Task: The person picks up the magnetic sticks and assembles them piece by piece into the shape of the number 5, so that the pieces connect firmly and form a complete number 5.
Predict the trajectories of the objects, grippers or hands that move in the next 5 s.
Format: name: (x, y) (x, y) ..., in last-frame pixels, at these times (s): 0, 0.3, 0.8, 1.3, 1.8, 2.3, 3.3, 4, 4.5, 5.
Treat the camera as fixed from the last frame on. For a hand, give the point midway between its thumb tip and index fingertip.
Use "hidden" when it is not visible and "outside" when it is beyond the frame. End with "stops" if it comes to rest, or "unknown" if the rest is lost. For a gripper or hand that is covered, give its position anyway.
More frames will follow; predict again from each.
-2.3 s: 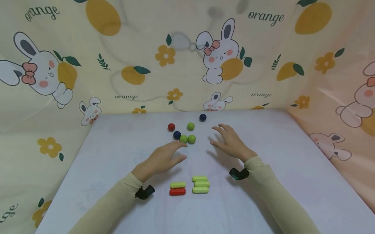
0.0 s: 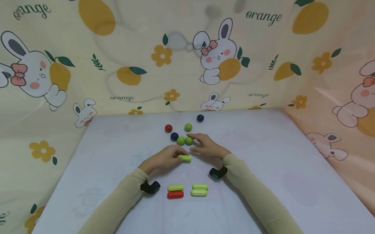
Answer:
light green magnetic stick: (185, 157) (184, 156) (183, 154) (185, 153) (187, 150) stops
green magnetic ball: (189, 140) (193, 144) (196, 150) (194, 151) (197, 151) (198, 151) (197, 151) (197, 151) stops
green magnetic ball: (180, 140) (180, 140) (180, 140) (180, 140) (180, 140) (180, 140) (178, 144) (177, 147) stops
dark blue magnetic ball: (174, 136) (174, 136) (174, 136) (174, 136) (174, 136) (174, 136) (175, 134) (176, 127) stops
left hand: (189, 158) (188, 156) (188, 154) (188, 153) (187, 148) (184, 141) (184, 146) (181, 148) stops
right hand: (192, 142) (195, 144) (199, 151) (197, 153) (200, 153) (200, 152) stops

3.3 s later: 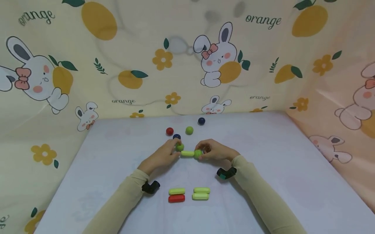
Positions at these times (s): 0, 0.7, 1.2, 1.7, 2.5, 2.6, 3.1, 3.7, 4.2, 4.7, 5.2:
green magnetic ball: (198, 154) (198, 154) (198, 153) (198, 151) (197, 150) (197, 150) (196, 149) (196, 150) (196, 150) (197, 149) (197, 146)
left hand: (185, 149) (182, 151) (181, 151) (181, 151) (181, 151) (181, 151) (180, 152) (180, 151) (180, 149) (177, 144) (185, 153)
right hand: (201, 155) (201, 155) (201, 154) (201, 152) (199, 151) (198, 151) (198, 150) (198, 150) (198, 149) (199, 148) (200, 146)

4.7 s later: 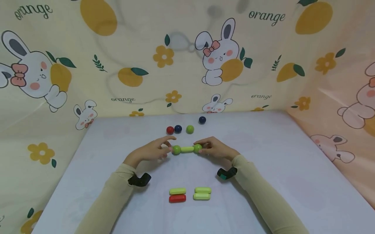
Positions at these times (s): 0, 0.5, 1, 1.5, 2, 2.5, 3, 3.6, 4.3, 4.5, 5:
light green magnetic stick: (178, 191) (178, 191) (178, 191) (179, 186) (182, 165) (177, 159) stops
left hand: (178, 143) (186, 152) (188, 186) (185, 184) (185, 167) (181, 157) stops
right hand: (200, 148) (201, 145) (201, 145) (201, 145) (201, 145) (201, 145) (201, 145) (201, 145) (203, 139) (208, 129) (205, 119)

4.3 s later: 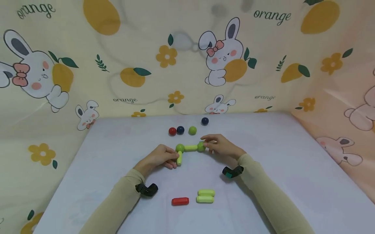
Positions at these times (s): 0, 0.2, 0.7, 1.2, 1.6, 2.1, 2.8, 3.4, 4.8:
dark blue magnetic ball: (204, 121) (204, 121) (205, 121) (211, 129) (211, 129) (203, 133) (190, 151) (183, 163) (181, 165)
right hand: (206, 141) (211, 130) (208, 120) (212, 128) (212, 129) (205, 134) (191, 152) (185, 164) (181, 164)

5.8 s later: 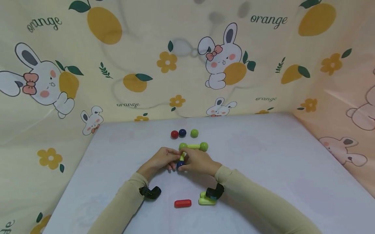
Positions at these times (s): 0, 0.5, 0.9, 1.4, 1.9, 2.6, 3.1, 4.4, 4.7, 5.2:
green magnetic ball: (204, 146) (202, 144) (200, 143) (198, 140) (198, 141) stops
light green magnetic stick: (204, 194) (204, 194) (204, 194) (204, 194) (204, 194) (204, 194) (206, 194) (190, 160) (189, 161) (187, 162)
right hand: (182, 162) (181, 160) (182, 159) (187, 152) (197, 141) (203, 177) (212, 193) (196, 161) (194, 161) (193, 161)

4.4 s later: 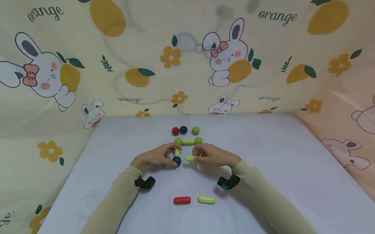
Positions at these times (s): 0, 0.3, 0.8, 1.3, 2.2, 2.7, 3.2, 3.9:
right hand: (197, 159) (195, 159) (193, 159) (193, 160) (194, 158) (194, 158) (200, 144) (199, 127)

